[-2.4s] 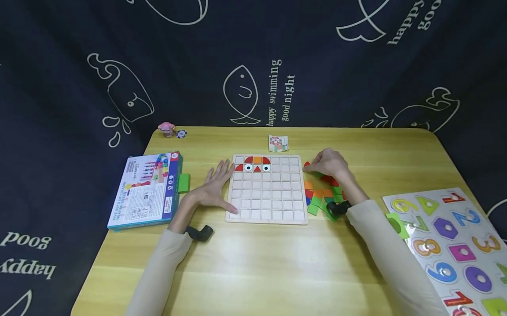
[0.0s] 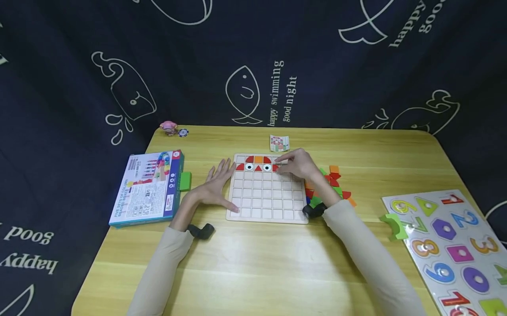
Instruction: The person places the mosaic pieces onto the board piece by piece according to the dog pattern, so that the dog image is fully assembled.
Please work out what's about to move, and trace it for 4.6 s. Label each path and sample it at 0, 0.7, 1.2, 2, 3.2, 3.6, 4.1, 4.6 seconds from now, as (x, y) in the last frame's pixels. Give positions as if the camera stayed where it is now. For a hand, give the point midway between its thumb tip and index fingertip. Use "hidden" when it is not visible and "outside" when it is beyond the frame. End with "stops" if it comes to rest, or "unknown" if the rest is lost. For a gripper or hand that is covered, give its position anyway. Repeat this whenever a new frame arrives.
green square tile: (322, 172) (316, 173) (294, 172) (277, 176) stops
red quarter-circle tile: (332, 183) (332, 183) (332, 183) (332, 183) (333, 179) (328, 180) (325, 179) (281, 179)
right hand: (283, 166) (323, 175) (301, 173) (283, 176) (340, 181) (334, 181) (332, 181) (289, 180)

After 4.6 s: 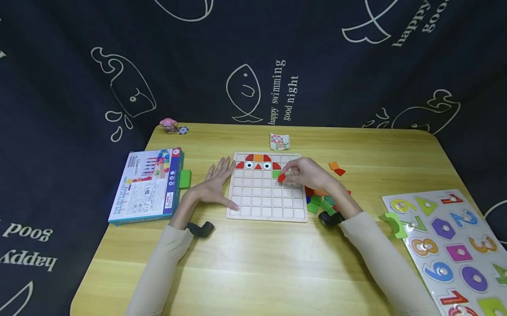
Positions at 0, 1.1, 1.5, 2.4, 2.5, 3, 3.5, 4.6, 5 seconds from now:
red quarter-circle tile: (340, 172) (340, 172) (340, 172) (340, 172) (340, 172) (340, 171) (329, 169) (269, 182) (269, 182)
right hand: (288, 180) (282, 185) (282, 183) (337, 166) (343, 167) (345, 172) (337, 169) (276, 181) (274, 183)

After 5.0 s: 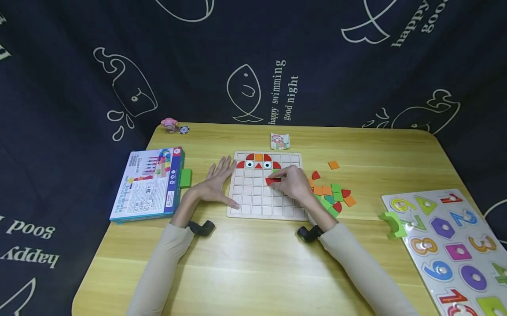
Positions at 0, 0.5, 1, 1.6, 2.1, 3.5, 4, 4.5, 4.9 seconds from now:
red quarter-circle tile: (316, 176) (316, 176) (316, 176) (316, 176) (316, 176) (315, 175) (313, 172) (299, 169) (271, 180)
right hand: (274, 182) (271, 183) (270, 183) (272, 172) (270, 174) (323, 175) (318, 173) (305, 173) (275, 188)

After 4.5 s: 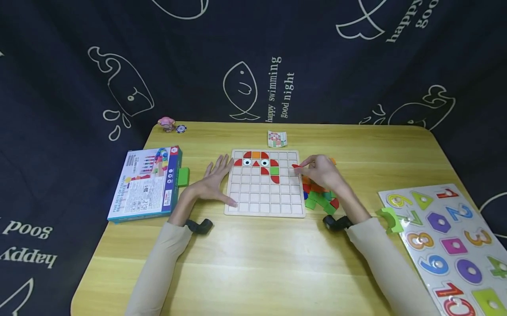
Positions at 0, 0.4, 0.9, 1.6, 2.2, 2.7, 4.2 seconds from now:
red quarter-circle tile: (296, 166) (268, 178) (265, 182) (263, 185) (263, 184) (265, 179) (265, 178)
right hand: (302, 170) (273, 185) (268, 181) (268, 185) (265, 186) (266, 180) (327, 187)

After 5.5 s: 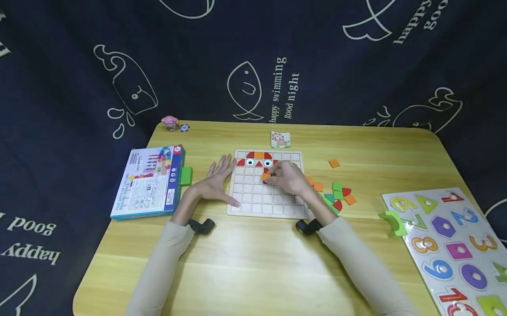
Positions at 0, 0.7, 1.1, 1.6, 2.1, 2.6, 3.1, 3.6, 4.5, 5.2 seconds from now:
red quarter-circle tile: (310, 188) (310, 188) (310, 188) (310, 188) (311, 189) (315, 186) (316, 187) (316, 182) (249, 170) (249, 171)
right hand: (273, 178) (262, 179) (261, 179) (331, 162) (317, 188) (322, 186) (320, 187) (321, 185) (253, 171) (254, 171)

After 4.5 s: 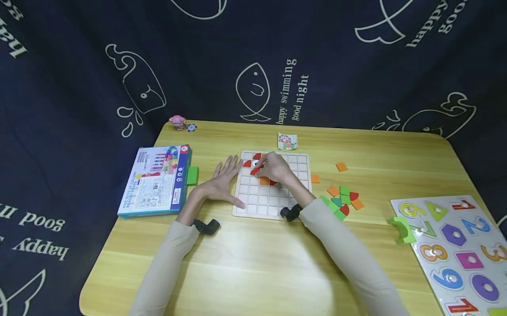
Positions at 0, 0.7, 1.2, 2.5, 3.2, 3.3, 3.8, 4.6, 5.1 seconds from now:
red quarter-circle tile: (353, 196) (353, 196) hidden (348, 195) (345, 191) (345, 191) (343, 190) (259, 181) (255, 177)
right hand: (260, 173) (260, 172) (309, 172) (353, 193) (353, 194) (352, 193) (350, 190) (265, 187) (258, 180)

